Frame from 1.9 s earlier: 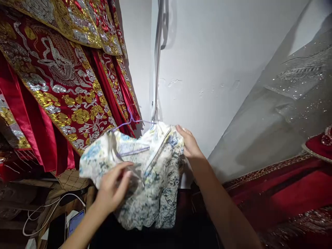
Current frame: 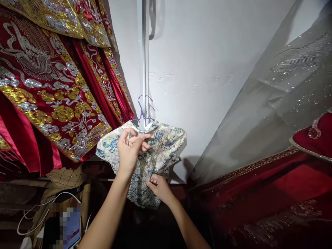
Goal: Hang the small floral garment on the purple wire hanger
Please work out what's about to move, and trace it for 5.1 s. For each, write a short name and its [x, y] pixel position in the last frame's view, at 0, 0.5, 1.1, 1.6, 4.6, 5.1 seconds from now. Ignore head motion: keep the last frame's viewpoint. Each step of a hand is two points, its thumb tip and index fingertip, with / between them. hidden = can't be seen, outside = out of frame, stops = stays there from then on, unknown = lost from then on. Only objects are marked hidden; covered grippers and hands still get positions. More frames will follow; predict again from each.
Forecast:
small white floral garment: [147, 160] [143, 160] [140, 160] [155, 168] [147, 173] [149, 166]
purple wire hanger: [142, 123] [142, 123] [142, 123] [142, 123] [153, 135] [143, 129]
left hand: [144, 135]/[134, 136] [135, 146]/[129, 149] [139, 146]/[134, 144] [135, 157]/[127, 146] [122, 152]/[123, 151] [113, 131]/[114, 131]
right hand: [148, 181]/[153, 186] [143, 144]/[139, 145] [141, 137]/[138, 139] [205, 131]/[202, 133] [168, 156]/[171, 158] [189, 143]/[189, 143]

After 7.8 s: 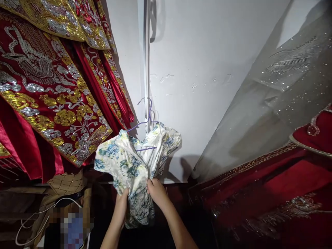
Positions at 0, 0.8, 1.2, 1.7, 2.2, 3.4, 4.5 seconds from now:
small white floral garment: [139, 169] [156, 158] [150, 163] [146, 165] [160, 161] [142, 208] [152, 176]
purple wire hanger: [147, 133] [147, 133] [147, 133] [147, 133] [147, 133] [147, 133] [164, 134]
left hand: [127, 185]/[126, 179] [159, 196]/[158, 202] [153, 190]/[150, 194] [144, 138]/[145, 139] unknown
right hand: [148, 180]/[149, 190] [157, 173]/[157, 183] [156, 135]/[154, 142] [153, 148]/[153, 154] [156, 171]/[155, 179] [143, 177]/[130, 172] [176, 152]/[172, 150]

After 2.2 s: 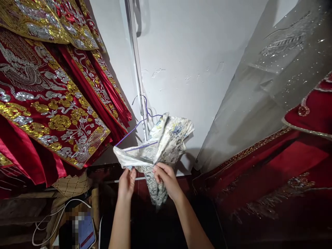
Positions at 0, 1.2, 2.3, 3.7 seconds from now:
small white floral garment: [158, 156] [142, 202] [151, 171] [140, 182]
purple wire hanger: [146, 130] [146, 130] [161, 130] [146, 132]
right hand: [154, 166]/[154, 174] [141, 172]/[128, 169] [173, 146]/[169, 144] [164, 174]/[165, 175]

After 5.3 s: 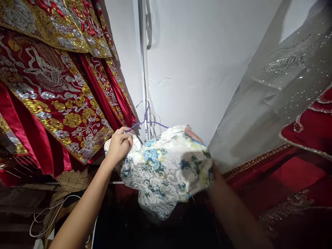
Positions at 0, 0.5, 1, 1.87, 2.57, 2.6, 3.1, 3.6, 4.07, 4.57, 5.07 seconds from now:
small white floral garment: [161, 169] [155, 174] [159, 170] [136, 175] [156, 165] [156, 165] [145, 156] [149, 164] [149, 164] [162, 157] [162, 171]
purple wire hanger: [146, 129] [150, 127] [148, 122] [125, 131] [145, 132] stops
left hand: [125, 141]/[131, 146] [120, 133]/[122, 134] [138, 138]/[141, 127] [103, 159]/[104, 150] [150, 177]/[150, 182] [150, 178]/[151, 182] [152, 166]/[144, 162] [152, 133]/[143, 128] [146, 141]/[139, 138] [144, 152]/[138, 148] [126, 147]/[128, 151]

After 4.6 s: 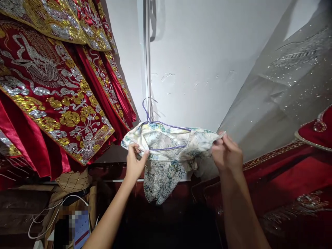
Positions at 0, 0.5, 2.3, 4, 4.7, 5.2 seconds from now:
small white floral garment: [166, 158] [166, 171] [145, 187] hidden [160, 154] [139, 202]
purple wire hanger: [156, 133] [156, 133] [156, 133] hidden [137, 122] [132, 172]
left hand: [147, 153]/[141, 148] [128, 147]/[130, 151] [130, 188]/[132, 195] unknown
right hand: [222, 134]/[219, 136] [203, 166]/[204, 167] [153, 148]/[150, 140] unknown

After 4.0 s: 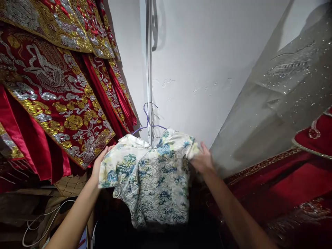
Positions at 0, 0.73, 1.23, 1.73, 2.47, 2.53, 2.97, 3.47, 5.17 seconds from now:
small white floral garment: hidden [161, 157] [140, 206] [152, 175] [146, 169] [146, 170] [148, 168] [159, 162] [158, 204]
purple wire hanger: hidden [138, 125] [133, 175] [165, 131] [149, 136] stops

